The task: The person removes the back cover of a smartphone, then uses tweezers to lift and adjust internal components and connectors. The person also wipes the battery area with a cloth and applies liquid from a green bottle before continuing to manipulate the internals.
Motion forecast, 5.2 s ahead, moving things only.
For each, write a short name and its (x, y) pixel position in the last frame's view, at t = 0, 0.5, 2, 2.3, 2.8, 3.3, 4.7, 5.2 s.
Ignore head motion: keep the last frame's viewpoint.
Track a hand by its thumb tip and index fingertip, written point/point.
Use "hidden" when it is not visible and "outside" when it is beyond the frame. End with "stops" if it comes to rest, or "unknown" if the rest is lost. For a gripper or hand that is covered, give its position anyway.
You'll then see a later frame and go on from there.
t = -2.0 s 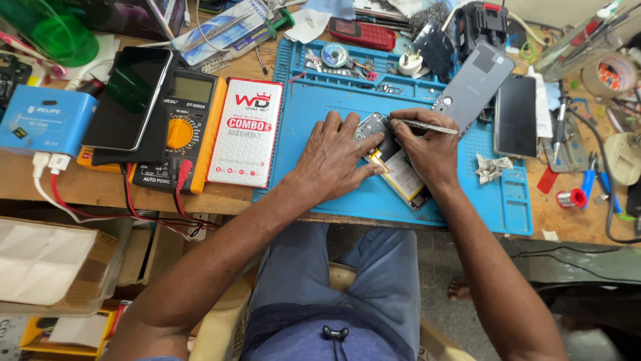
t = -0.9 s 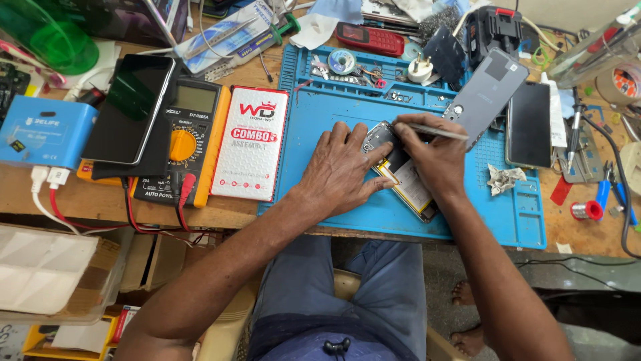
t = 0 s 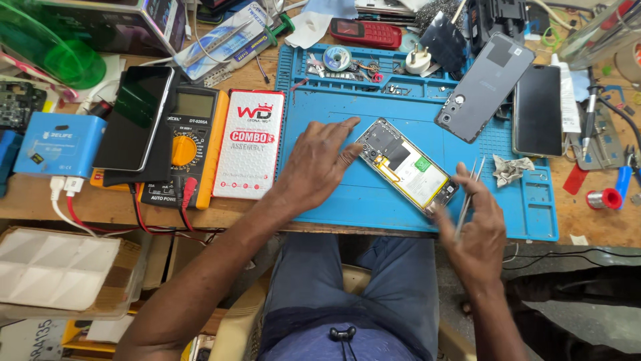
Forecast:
opened smartphone with exposed battery: (406, 167) (419, 170) (417, 169) (417, 169) (412, 168) stops
metal tweezers: (469, 196) (467, 187) (434, 194) (444, 195) (412, 175) (422, 173) (410, 176) (410, 174)
left hand: (361, 144)/(353, 122) (376, 196)/(379, 166) (365, 185)/(366, 164) (347, 175)/(338, 176) (372, 201)/(359, 130) (373, 201)/(358, 135) (369, 199)/(357, 139) (369, 201)/(355, 141)
right hand: (438, 199)/(460, 174) (463, 170)/(450, 152) (393, 181)/(389, 170) (403, 182)/(397, 172) (388, 168)/(384, 158) (390, 163)/(386, 155) (385, 164)/(384, 154) (384, 165)/(382, 155)

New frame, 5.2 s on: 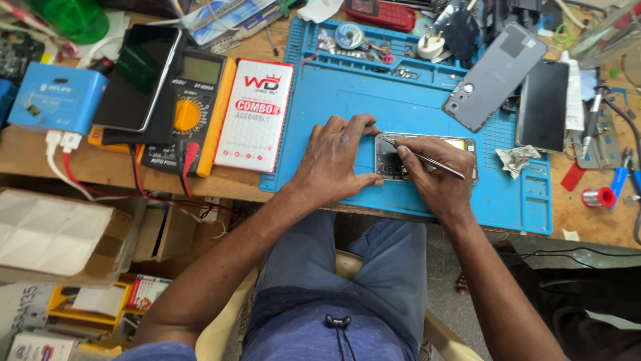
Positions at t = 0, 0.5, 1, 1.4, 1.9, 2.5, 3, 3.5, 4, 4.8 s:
opened smartphone with exposed battery: (426, 157) (427, 156) (428, 156) (428, 156) (432, 155) (432, 152) (431, 153) (432, 153) (432, 153) (442, 147)
metal tweezers: (427, 159) (423, 160) (448, 152) (493, 192) (437, 177) (431, 172) (432, 173) (432, 174) (431, 173) (560, 175)
left hand: (382, 184)/(373, 122) (382, 185)/(373, 123) (381, 155)/(383, 117) (358, 133)/(343, 136) (389, 187)/(385, 107) (389, 183)/(385, 109) (391, 184)/(384, 111) (389, 183)/(384, 111) (391, 184)/(384, 110) (391, 178)/(395, 109)
right hand: (400, 149)/(399, 139) (398, 148)/(397, 139) (418, 145)/(418, 133) (458, 179)/(452, 167) (405, 165)/(402, 155) (402, 164)/(401, 153) (400, 164)/(399, 154) (401, 164)/(400, 153) (402, 165)/(400, 154) (518, 184)/(540, 157)

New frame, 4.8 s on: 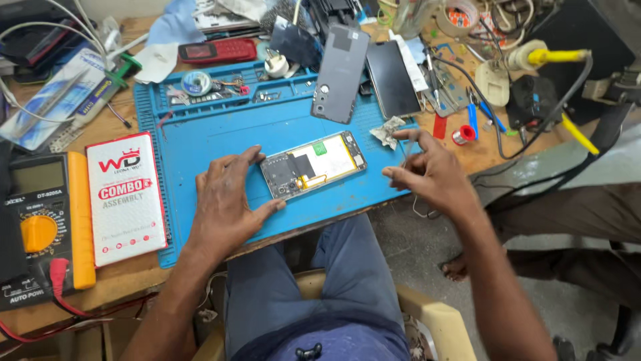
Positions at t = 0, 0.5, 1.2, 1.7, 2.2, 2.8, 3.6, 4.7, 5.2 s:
opened smartphone with exposed battery: (314, 165) (318, 166) (318, 161) (305, 172) (308, 169) (308, 168) (270, 182) stops
metal tweezers: (409, 152) (394, 139) (377, 123) (378, 142) stops
crumpled white cloth: (387, 131) (387, 131) (378, 138) (278, 190) (260, 187) (315, 135) (368, 163) (323, 179) (313, 158)
left hand: (282, 211)/(256, 149) (285, 206)/(258, 148) (284, 204)/(259, 144) (278, 212)/(247, 153) (281, 212)/(247, 152) (279, 204)/(256, 139) (298, 153)/(303, 145) (306, 206)/(293, 160) (309, 206)/(292, 163)
right hand: (387, 171)/(393, 142) (384, 141)/(396, 129) (383, 136)/(376, 120) (297, 179)/(285, 173) (270, 180)/(257, 183) (317, 135)/(309, 132) (371, 160)/(367, 150) (319, 171)/(328, 171) (316, 166)/(327, 166)

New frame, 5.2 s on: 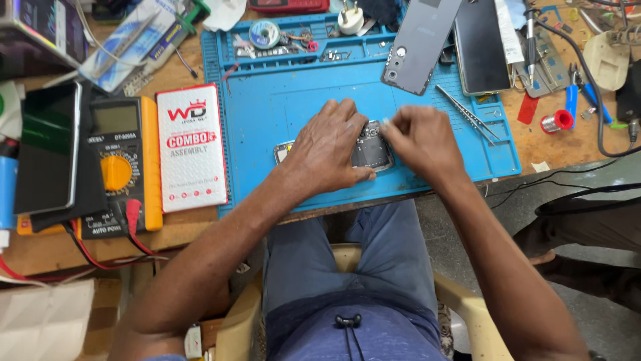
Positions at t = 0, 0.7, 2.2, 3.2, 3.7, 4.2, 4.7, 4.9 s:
metal tweezers: (468, 113) (468, 113) (511, 109) (447, 175) (439, 184) (416, 181) (420, 193) (423, 185)
crumpled white cloth: (385, 126) (389, 144) (448, 110) stops
left hand: (371, 178)/(360, 129) (371, 178)/(362, 127) (374, 157)/(374, 126) (372, 181)/(378, 138) (368, 178)/(376, 144) stops
right hand: (384, 135)/(396, 136) (385, 137)/(397, 140) (503, 142)/(502, 121) (414, 168)/(424, 153) (405, 171)/(412, 159) (393, 167)/(402, 161) (392, 159)/(400, 154) (394, 157)/(402, 153)

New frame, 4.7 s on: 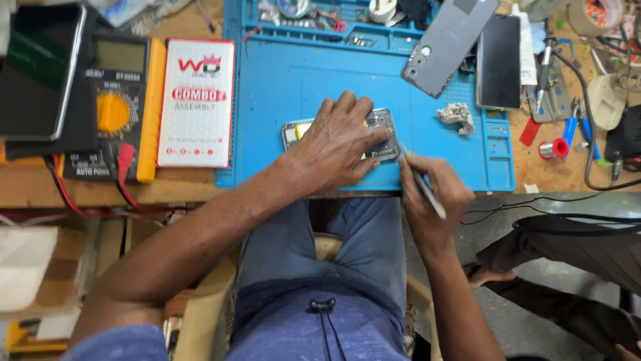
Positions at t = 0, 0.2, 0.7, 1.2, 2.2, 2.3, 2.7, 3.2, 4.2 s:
opened smartphone with exposed battery: (340, 139) (339, 139) (338, 130) (346, 124) (340, 135) stops
metal tweezers: (423, 186) (427, 178) (464, 167) (514, 121) stops
black phone screen: (499, 62) (499, 62) (499, 62) (499, 62) outside outside (496, 15) stops
left hand: (372, 161)/(383, 133) (375, 161)/(386, 130) (372, 160)/(386, 128) (382, 156)/(398, 120) (422, 63)/outside (420, 63)/outside (410, 67)/outside (414, 75)/(432, 3) (427, 81)/(448, 23)
right hand: (401, 147)/(410, 143) (403, 145)/(412, 142) (441, 144)/(440, 148) (590, 99)/(592, 91) (594, 16)/outside (549, 21)/outside (612, 13)/outside (602, 83)/(598, 74) (596, 153)/(606, 134)

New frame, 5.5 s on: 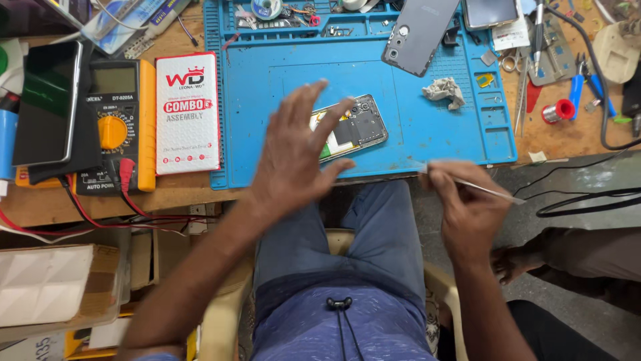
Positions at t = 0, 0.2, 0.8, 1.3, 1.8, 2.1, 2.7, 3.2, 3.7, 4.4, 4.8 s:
opened smartphone with exposed battery: (333, 130) (329, 131) (321, 122) (320, 128) (319, 127) (317, 129) (312, 135) (319, 137) (311, 144) (316, 144) (317, 142)
thin metal pry tool: (471, 183) (436, 150) (424, 153) (417, 148) (409, 146) (401, 131) (402, 135) (396, 97) (353, 121) (345, 148) (345, 144)
left hand: (349, 168)/(349, 109) (335, 167)/(337, 103) (323, 155)/(313, 86) (314, 155)/(308, 89) (320, 157)/(309, 98) (319, 156)/(305, 108) (317, 161)/(302, 114) (315, 169)/(302, 111) (320, 175)/(294, 115) (315, 176)/(288, 115) (313, 180)/(289, 117)
right hand: (430, 173)/(425, 176) (414, 141)/(415, 130) (399, 142)/(399, 132) (393, 138)/(393, 128) (385, 137)/(385, 128) (380, 130)/(379, 122) (374, 113)/(372, 106) (366, 101)/(365, 93) (340, 113)/(338, 107) (327, 131)/(323, 120) (325, 132)/(320, 122)

